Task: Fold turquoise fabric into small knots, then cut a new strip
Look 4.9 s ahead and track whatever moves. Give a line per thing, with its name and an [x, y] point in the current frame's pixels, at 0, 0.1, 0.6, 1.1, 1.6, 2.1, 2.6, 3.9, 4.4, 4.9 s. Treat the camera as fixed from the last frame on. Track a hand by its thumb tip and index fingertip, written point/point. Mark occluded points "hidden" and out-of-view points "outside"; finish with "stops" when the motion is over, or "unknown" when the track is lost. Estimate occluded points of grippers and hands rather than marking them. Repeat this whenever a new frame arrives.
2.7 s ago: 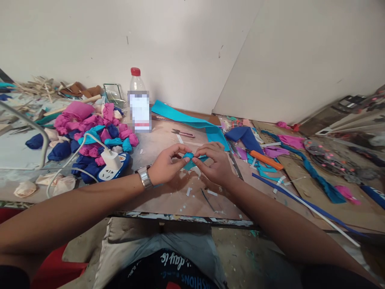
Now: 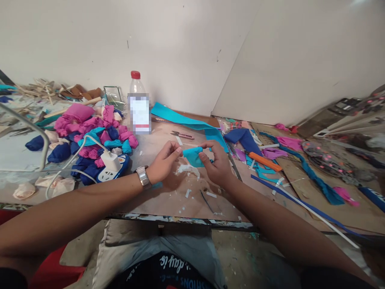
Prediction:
small turquoise fabric piece: [193, 156] [194, 154] [194, 151] [190, 158] [189, 160] [189, 163] [188, 162] [188, 160] stops
left hand: [184, 147]/[181, 151] [186, 148]/[179, 154] [192, 158]/[186, 162] [188, 156]/[183, 148] [190, 158]/[191, 151] [192, 158]/[191, 153] [194, 161]/[189, 154] [191, 158]/[194, 158] [191, 160]/[197, 160] [191, 164]/[196, 153]
right hand: [200, 152]/[199, 149] [202, 151]/[202, 147] [202, 151]/[202, 147] [192, 156]/[193, 152] [190, 159]/[191, 155] [192, 158]/[194, 159] [191, 159]/[194, 161] [190, 159]/[194, 161] [189, 162]/[187, 153] [193, 159]/[192, 155]

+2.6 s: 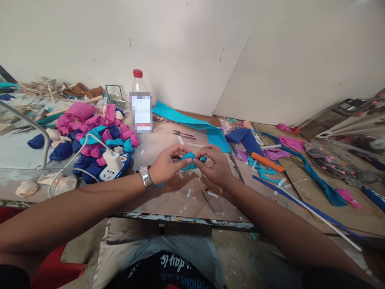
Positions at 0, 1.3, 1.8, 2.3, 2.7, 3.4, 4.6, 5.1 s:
left hand: [196, 160]/[190, 154] [193, 158]/[196, 157] [193, 160]/[198, 160] [193, 164]/[198, 153] [193, 165]/[193, 150] [193, 162]/[196, 151] [193, 158]/[193, 155] [191, 158]/[197, 151]
right hand: [192, 158]/[195, 160] [192, 159]/[196, 160] [190, 162]/[189, 153] [194, 159]/[194, 154] [199, 154]/[201, 150] [192, 161]/[192, 155] stops

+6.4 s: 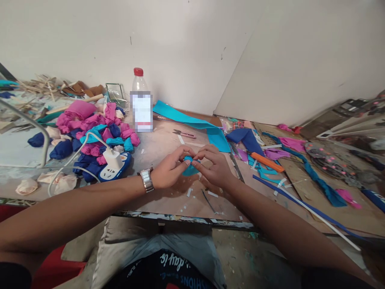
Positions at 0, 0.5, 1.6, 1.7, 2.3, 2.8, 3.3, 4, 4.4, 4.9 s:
small turquoise fabric piece: [189, 166] [190, 167] [190, 168] [190, 168] [188, 168] [186, 172] [191, 156] [193, 158] [192, 161] [192, 161]
left hand: [193, 160]/[195, 157] [192, 158]/[195, 151] [191, 159]/[197, 153] [191, 160]/[197, 152] [190, 161]/[200, 147] [193, 160]/[199, 147] [195, 162]/[195, 154] [194, 164]/[195, 163] [196, 168]/[186, 174] [198, 167]/[192, 171]
right hand: [191, 161]/[194, 162] [192, 162]/[193, 162] [193, 162]/[195, 165] [193, 162]/[195, 164] [190, 164]/[192, 158] [190, 168]/[188, 162] [195, 157]/[200, 155] [194, 158]/[199, 159] [192, 159]/[198, 159] [192, 161]/[190, 157]

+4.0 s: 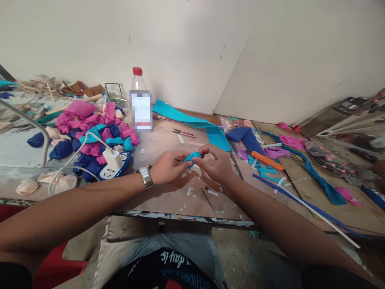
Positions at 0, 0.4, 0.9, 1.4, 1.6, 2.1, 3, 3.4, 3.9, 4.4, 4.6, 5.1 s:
small turquoise fabric piece: [192, 157] [191, 160] [192, 161] [190, 161] [191, 161] [189, 156] [194, 155] [193, 154] [189, 149] [191, 150] [192, 151] [193, 156]
left hand: [194, 163]/[195, 163] [195, 167]/[186, 173] [197, 166]/[192, 170] [197, 166]/[190, 172] [199, 168]/[192, 174] [197, 164]/[191, 171] [194, 161]/[192, 170] [194, 160]/[193, 168] [193, 155]/[189, 166] [194, 158]/[189, 168] [193, 158]/[190, 169] [192, 166]/[186, 171]
right hand: [194, 157]/[199, 158] [192, 158]/[198, 158] [192, 160]/[190, 156] [190, 163]/[191, 159] [191, 162]/[190, 156] [192, 159]/[195, 162] [191, 160]/[191, 161] [190, 160]/[191, 161] [195, 158]/[190, 157] [192, 158]/[199, 150] [191, 158]/[200, 149] [191, 164]/[193, 145]

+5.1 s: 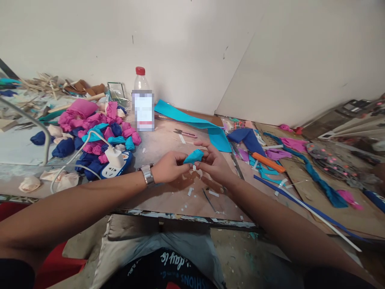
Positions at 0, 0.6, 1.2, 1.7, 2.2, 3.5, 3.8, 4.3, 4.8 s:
small turquoise fabric piece: [194, 157] [195, 163] [195, 167] [193, 165] [191, 164] [189, 160] stops
left hand: [193, 166]/[187, 172] [192, 160]/[189, 165] [193, 161]/[191, 165] [196, 156]/[190, 162] [195, 154]/[191, 160] [196, 160]/[189, 162] [195, 162]/[190, 162] [194, 156]/[189, 158] [195, 157]/[190, 160]
right hand: [192, 164]/[194, 145] [191, 163]/[194, 163] [192, 160]/[195, 160] [195, 159]/[192, 158] [194, 160]/[190, 158] [192, 160]/[195, 162] [191, 160]/[195, 162] [192, 162]/[191, 161] [192, 163]/[192, 158]

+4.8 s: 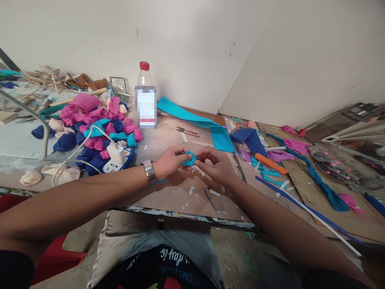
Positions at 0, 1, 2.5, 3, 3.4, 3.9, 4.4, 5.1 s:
small turquoise fabric piece: [189, 159] [196, 168] [189, 161] stops
left hand: [198, 155]/[192, 159] [199, 163]/[195, 166] [196, 157]/[193, 160] [198, 160]/[193, 164] [196, 159]/[191, 165] [196, 161]/[191, 167] [195, 162]/[192, 168] [194, 167]/[193, 167]
right hand: [194, 162]/[195, 157] [196, 160]/[195, 154] [195, 161]/[192, 163] [195, 166]/[191, 166] [193, 165]/[194, 156] [193, 166]/[194, 160] [193, 165]/[199, 165] [194, 163]/[193, 158]

